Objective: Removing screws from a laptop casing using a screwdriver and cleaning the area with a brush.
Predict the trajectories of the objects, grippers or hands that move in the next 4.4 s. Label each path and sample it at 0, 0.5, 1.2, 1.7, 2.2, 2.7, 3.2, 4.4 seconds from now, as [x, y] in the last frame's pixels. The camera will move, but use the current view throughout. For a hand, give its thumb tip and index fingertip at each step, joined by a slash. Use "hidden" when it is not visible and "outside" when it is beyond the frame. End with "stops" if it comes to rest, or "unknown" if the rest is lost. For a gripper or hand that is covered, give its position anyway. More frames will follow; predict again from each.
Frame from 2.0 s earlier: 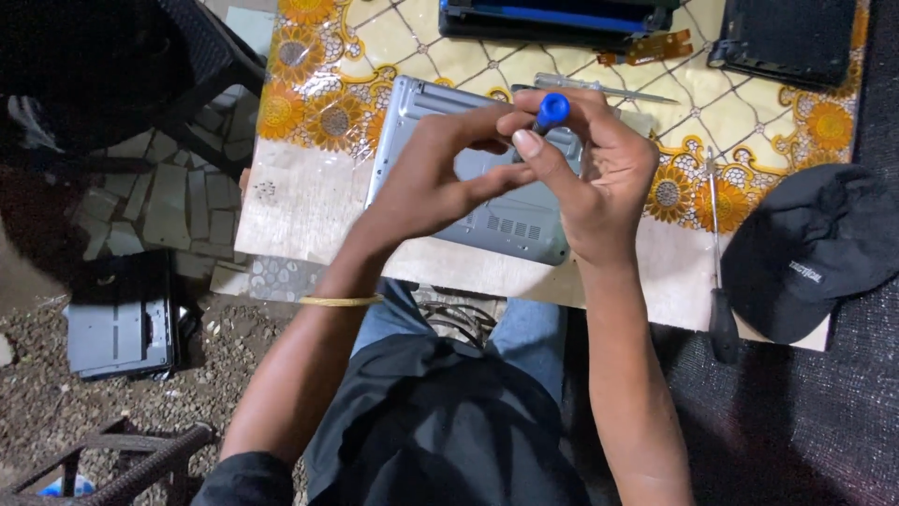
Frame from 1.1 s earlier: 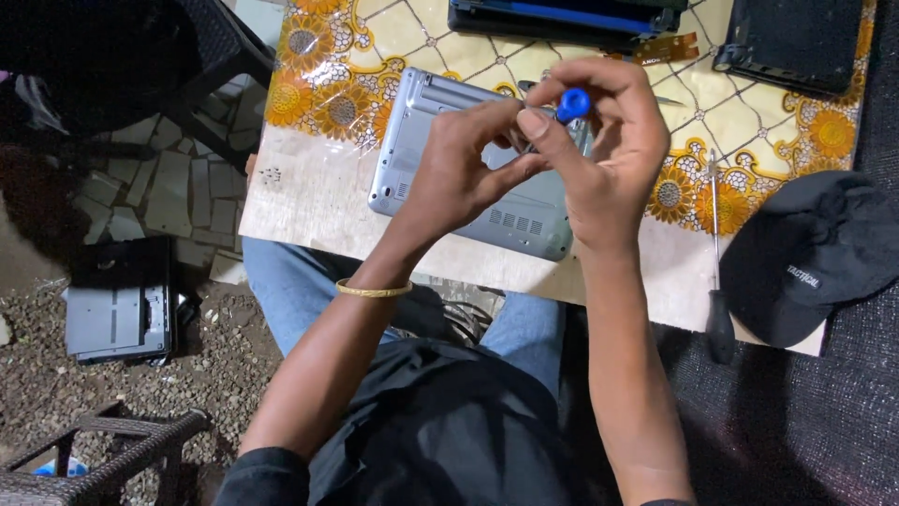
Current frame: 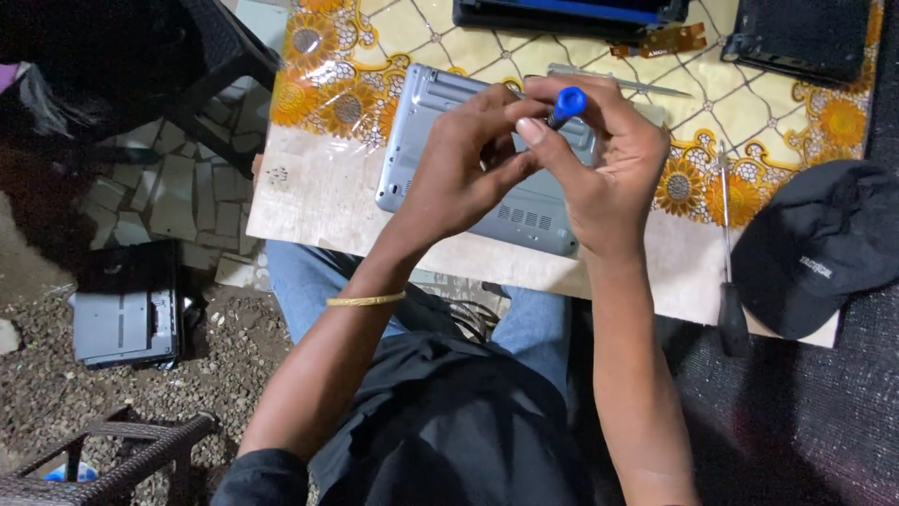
blue-capped precision screwdriver: [545, 128] [550, 130] [548, 118] [562, 120] [568, 124] [544, 141] [539, 144] [401, 160]
left hand: [542, 158]/[551, 116] [544, 155]/[562, 114] [528, 158]/[560, 99] [559, 149]/[564, 98] [564, 160]/[577, 120] [538, 171]/[554, 123] [532, 170]/[548, 103] [435, 180]/[429, 161]
right hand: [524, 129]/[539, 87] [527, 123]/[542, 77] [529, 111]/[542, 68] [544, 110]/[556, 56] [569, 119]/[562, 39] [540, 153]/[541, 106] [530, 157]/[544, 89] [740, 188]/[745, 167]

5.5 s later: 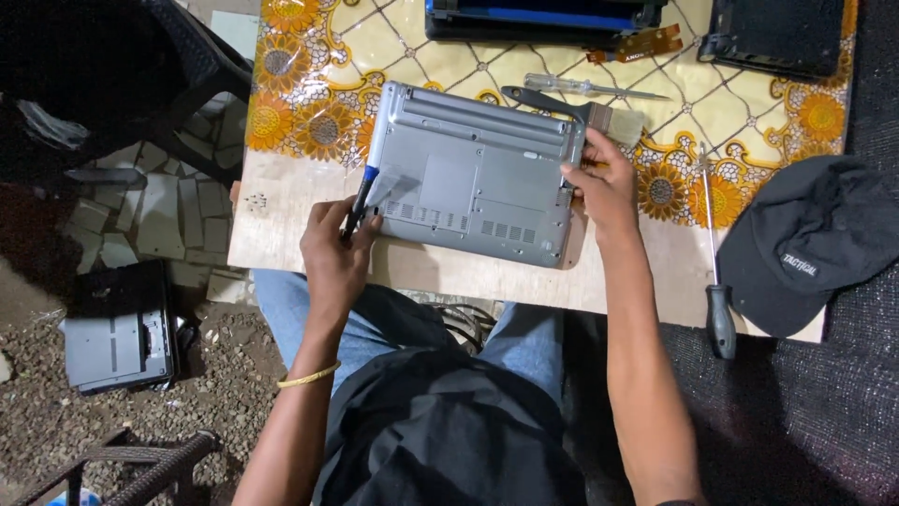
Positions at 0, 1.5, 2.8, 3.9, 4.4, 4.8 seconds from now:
blue-capped precision screwdriver: [355, 214] [206, 138] [402, 186] [383, 87] [372, 73] [370, 74]
silver laptop: [472, 174] [474, 206] [482, 207] [457, 194] stops
left hand: [378, 218]/[363, 202] [249, 144]/[233, 136] [408, 185]/[407, 166] [408, 91]/[389, 63] [405, 100]/[382, 56] [391, 95]/[366, 48]
right hand: [560, 167]/[587, 133] [574, 214]/[580, 196] [581, 204]/[589, 195] [349, 60]/[350, 41] [352, 55]/[350, 26] [354, 75]/[340, 24]

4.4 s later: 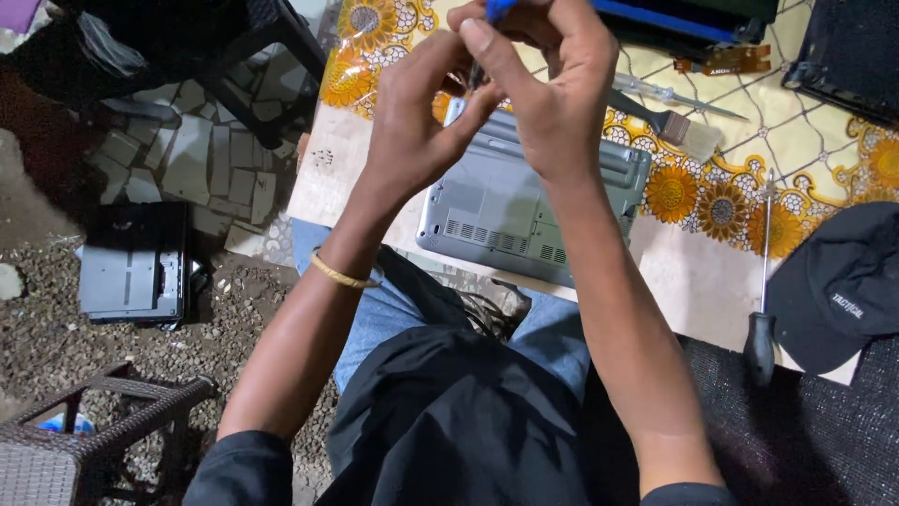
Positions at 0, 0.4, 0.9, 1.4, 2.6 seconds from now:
blue-capped precision screwdriver: [480, 59] [476, 60] [481, 62] [469, 67] [383, 160]
left hand: [503, 92]/[490, 42] [483, 83]/[475, 31] [485, 91]/[486, 34] [484, 91]/[475, 53] [416, 152]/[411, 140]
right hand: [471, 37]/[479, 7] [465, 59]/[469, 3] [463, 61]/[471, 2] [457, 72]/[460, 20] [588, 300]/[612, 279]

